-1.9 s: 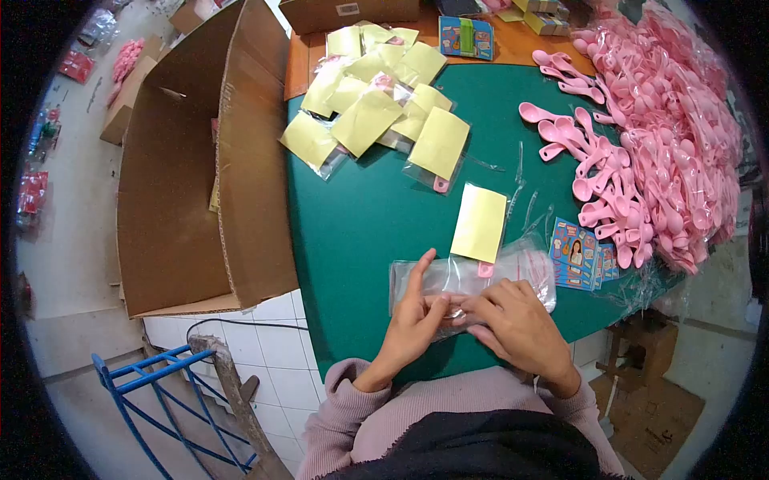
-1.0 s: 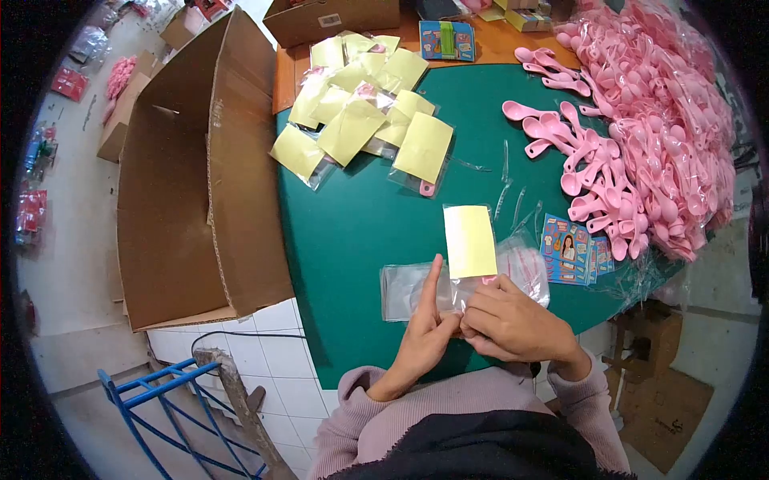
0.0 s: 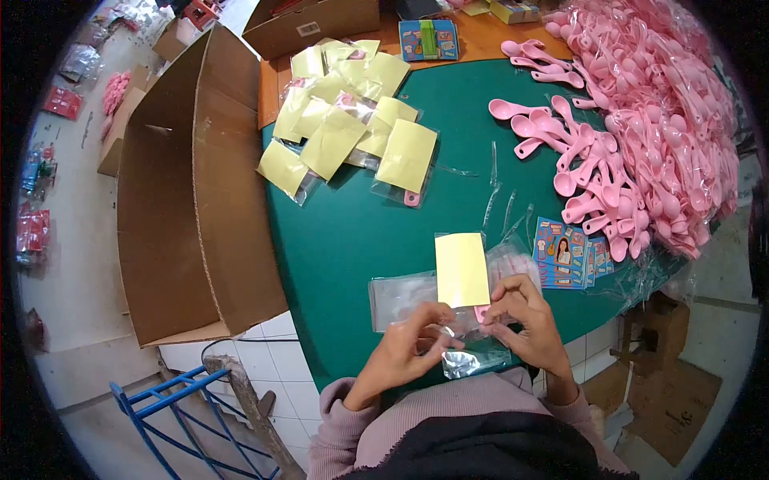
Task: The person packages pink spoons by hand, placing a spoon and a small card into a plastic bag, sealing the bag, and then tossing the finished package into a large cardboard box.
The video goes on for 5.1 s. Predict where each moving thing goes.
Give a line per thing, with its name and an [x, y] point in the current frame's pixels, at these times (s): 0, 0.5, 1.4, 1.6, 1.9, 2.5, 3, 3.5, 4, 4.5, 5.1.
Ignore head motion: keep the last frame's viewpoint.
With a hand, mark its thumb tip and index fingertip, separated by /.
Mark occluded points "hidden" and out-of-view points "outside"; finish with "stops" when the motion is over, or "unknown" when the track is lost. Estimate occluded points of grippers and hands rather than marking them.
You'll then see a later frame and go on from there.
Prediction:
bagged pink spoon with yellow card: [463, 278] [461, 284] [380, 143] stops
pink plastic spoon: hidden hidden hidden [609, 154] [550, 276] [514, 282] [511, 281] [499, 291] [603, 224] [516, 266] [493, 292]
clear plastic bag: hidden hidden hidden hidden [462, 300] [441, 307] [442, 302] [420, 306] [426, 296] [437, 308] [448, 315]
left hand: [440, 333]/[449, 324] [446, 329]/[442, 320] [453, 284]/[456, 254] [456, 285]/[455, 262] [459, 284]/[456, 265] [452, 276]/[450, 252] [444, 271]/[447, 265] [429, 274]/[431, 271] [434, 268]/[439, 256] [448, 284]/[452, 261] [463, 297]/[468, 284]
right hand: [489, 327]/[491, 317] [489, 313]/[494, 306] [598, 172]/[586, 159] [609, 160]/[604, 143] [566, 262]/[581, 234] [526, 273]/[544, 255] [513, 281]/[539, 271] [509, 292]/[536, 287] [642, 218]/[643, 208] [565, 260]/[584, 243] [512, 275]/[537, 250]

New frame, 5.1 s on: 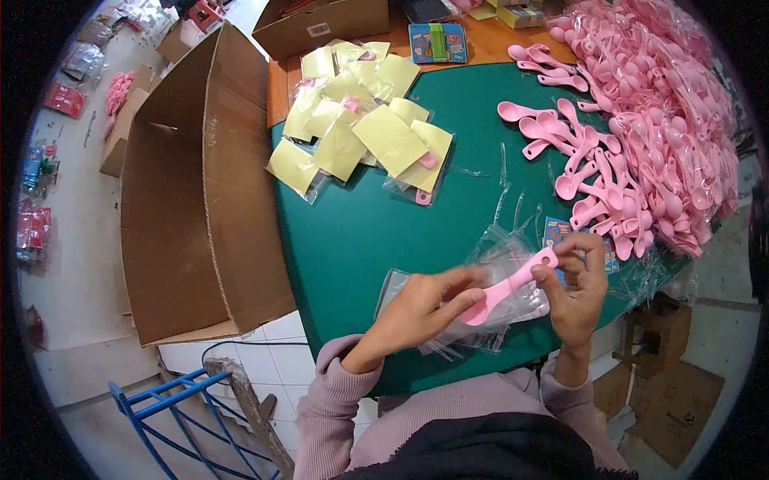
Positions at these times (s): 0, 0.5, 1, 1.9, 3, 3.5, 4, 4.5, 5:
pink plastic spoon: [507, 288] [460, 320] [457, 325] [469, 329] hidden [473, 285] [461, 297] [480, 286] [487, 303]
clear plastic bag: [463, 312] [473, 309] [473, 311] [483, 318] [466, 258] [460, 265] [451, 273] [463, 266] [470, 276]
blue picture card with yellow back: [561, 236] [561, 236] [597, 253] [521, 308] [457, 233] [448, 248] [445, 259] [458, 250] [477, 260]
left hand: [478, 293]/[482, 281] [476, 278]/[497, 280] [479, 277]/[493, 281] [488, 306]/[496, 299] [446, 294]/[430, 247] [438, 327]/[432, 286] [435, 317]/[434, 280] [446, 323]/[465, 312] [452, 329]/[448, 312]
right hand: [526, 271]/[549, 246] [571, 258]/[576, 249] [609, 267]/[616, 257] [556, 300]/[552, 286] [488, 319]/[485, 275] [458, 345]/[460, 330] [480, 387]/[480, 372] [497, 323]/[487, 296] [496, 325]/[499, 312]

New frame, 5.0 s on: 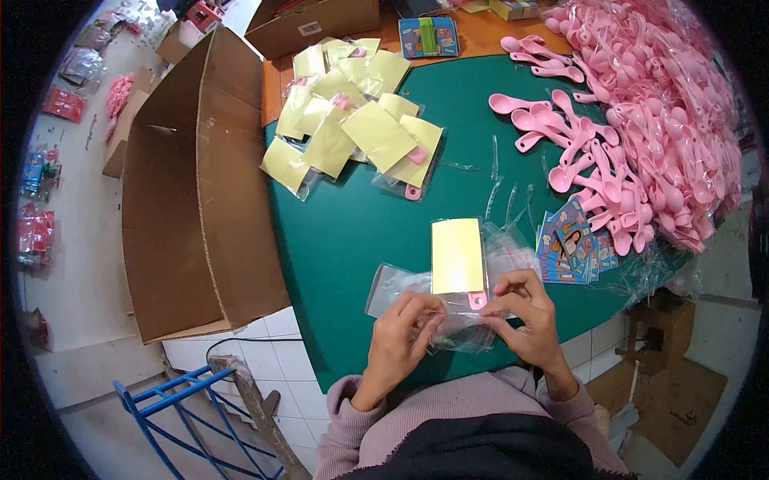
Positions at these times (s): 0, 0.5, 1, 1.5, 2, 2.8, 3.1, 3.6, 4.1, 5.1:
pink plastic spoon: [477, 299] [481, 303] [477, 316] [462, 325] [467, 328] [467, 318] [469, 320] [464, 316] [403, 223] hidden
clear plastic bag: [459, 271] [466, 271] [461, 284] [451, 290] [453, 292] [448, 282] [447, 281] [444, 278] [376, 177] [332, 99]
blue picture card with yellow back: [458, 256] [465, 257] [457, 272] [449, 277] [451, 280] [446, 270] [444, 271] [442, 267] [372, 169] [330, 94]
left hand: [442, 326]/[437, 308] [466, 336]/[456, 333] [477, 357]/[470, 350] [448, 342]/[437, 333] [453, 344]/[442, 335] [446, 339]/[435, 332] [446, 334]/[438, 331] [438, 328]/[431, 317] [383, 240]/[362, 191] [483, 263]/[470, 232]
right hand: [487, 322]/[489, 309] [489, 314]/[488, 297] [485, 325]/[487, 314] [483, 346]/[485, 331] [484, 350]/[488, 340] [483, 330]/[488, 322] [483, 316]/[489, 307] [483, 310]/[479, 297] [503, 296]/[497, 271] [615, 94]/[616, 79]

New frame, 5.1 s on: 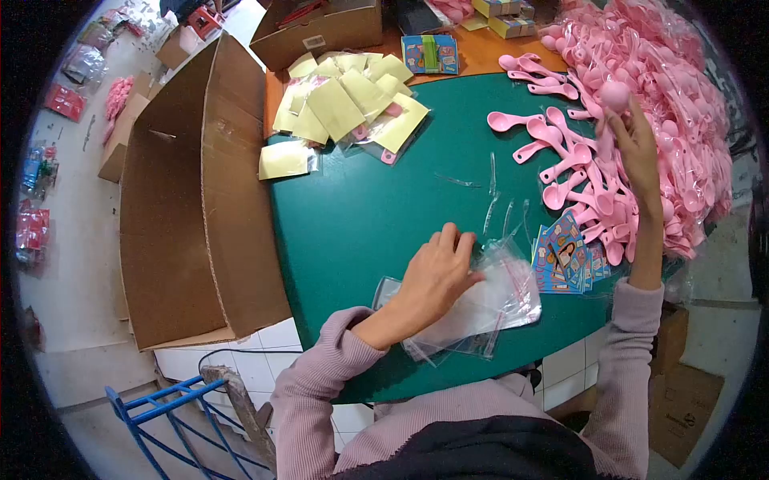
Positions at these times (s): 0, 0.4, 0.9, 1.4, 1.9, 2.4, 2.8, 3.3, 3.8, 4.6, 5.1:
pink plastic spoon: [612, 114] [569, 204] [552, 270] [560, 258] [547, 274] [514, 286] [464, 324] [460, 319] [471, 322] [491, 318] [478, 327]
clear plastic bag: hidden [463, 314] [462, 308] [462, 293] [477, 307] [470, 315] [478, 321] [476, 311] [471, 325] [483, 318] [492, 317]
blue picture card with yellow back: [565, 248] [565, 248] [565, 248] [565, 248] [565, 248] [565, 248] [565, 248] [569, 249] [529, 315] [505, 310] [491, 311]
left hand: [482, 276]/[470, 245] [469, 319]/[479, 290] [471, 284]/[468, 244] [478, 262]/[474, 248] [488, 301]/[493, 264] [484, 285]/[492, 281] [474, 284]/[498, 292] [470, 278]/[494, 285] [486, 302]/[486, 304] [501, 317]/[499, 260] [455, 326]/[456, 283]
right hand: [608, 112]/[609, 97] [577, 224]/[563, 183] [570, 282]/[563, 268] [594, 250]/[590, 230] [599, 254]/[603, 233] [556, 262]/[563, 240] [604, 135]/[601, 108] [575, 253]/[585, 236] [545, 300]/[530, 279] [497, 310]/[495, 293] [519, 312]/[519, 302]

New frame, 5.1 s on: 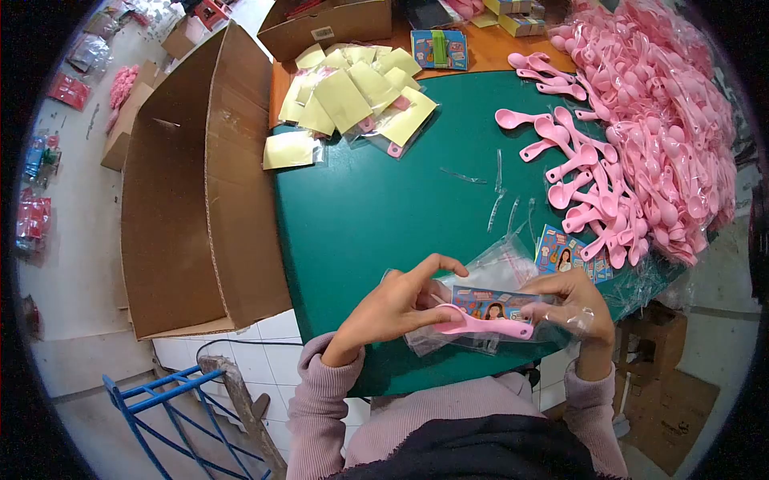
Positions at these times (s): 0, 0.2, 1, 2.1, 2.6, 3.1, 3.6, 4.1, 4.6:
pink plastic spoon: [481, 324] [490, 303] [466, 300] [471, 312] [476, 318] [474, 313] [392, 162] stops
clear plastic bag: [495, 314] [499, 296] [447, 282] [455, 289] [456, 288] [452, 284] [364, 147] stops
blue picture card with yellow back: [495, 307] [495, 289] [443, 263] [452, 270] [453, 278] [449, 273] [360, 143] stops
pink plastic spoon: hidden hidden hidden hidden hidden hidden [582, 216] [587, 245] [544, 273]
left hand: [458, 322]/[460, 279] [459, 320]/[451, 272] [434, 342]/[431, 305] [437, 355]/[442, 338] [446, 340]/[442, 334] [445, 334]/[439, 319] [428, 270]/[432, 232] [471, 297]/[470, 288] [474, 299]/[468, 268]
right hand: [522, 310]/[522, 300] [522, 299]/[526, 287] [461, 356]/[461, 344] [486, 331]/[484, 318] [487, 332]/[490, 326] [488, 315]/[488, 302] [576, 233]/[566, 214] [613, 242]/[627, 228] [577, 264]/[594, 252]

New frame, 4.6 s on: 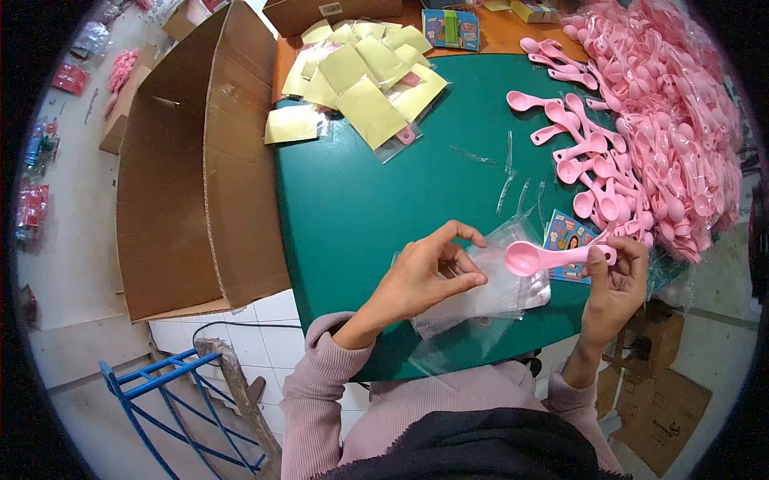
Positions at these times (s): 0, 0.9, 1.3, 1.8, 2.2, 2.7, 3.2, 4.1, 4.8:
pink plastic spoon: [556, 257] [531, 269] [540, 254] [531, 256] [530, 256] [520, 263] [489, 277] [449, 297] [467, 311]
clear plastic bag: [463, 312] [456, 308] [454, 304] [457, 301] [456, 298] [458, 299] [462, 300] [465, 293] [473, 305]
blue picture card with yellow back: [568, 236] [568, 236] [568, 236] [568, 236] [568, 236] [568, 236] [568, 236] [578, 244] [519, 294]
left hand: [484, 281]/[478, 249] [486, 280]/[491, 254] [482, 274]/[484, 255] [480, 264]/[481, 245] [477, 261]/[479, 241] [481, 258]/[487, 240] [477, 266]/[482, 274] [477, 249]/[490, 259] [493, 279]/[498, 276]
right hand: [590, 250]/[607, 238] [557, 257]/[571, 242] [561, 244]/[575, 228] [554, 244]/[567, 226] [554, 244]/[570, 226] [542, 251]/[555, 233] [530, 250]/[539, 240] [595, 240]/[599, 224] [537, 287]/[538, 269]

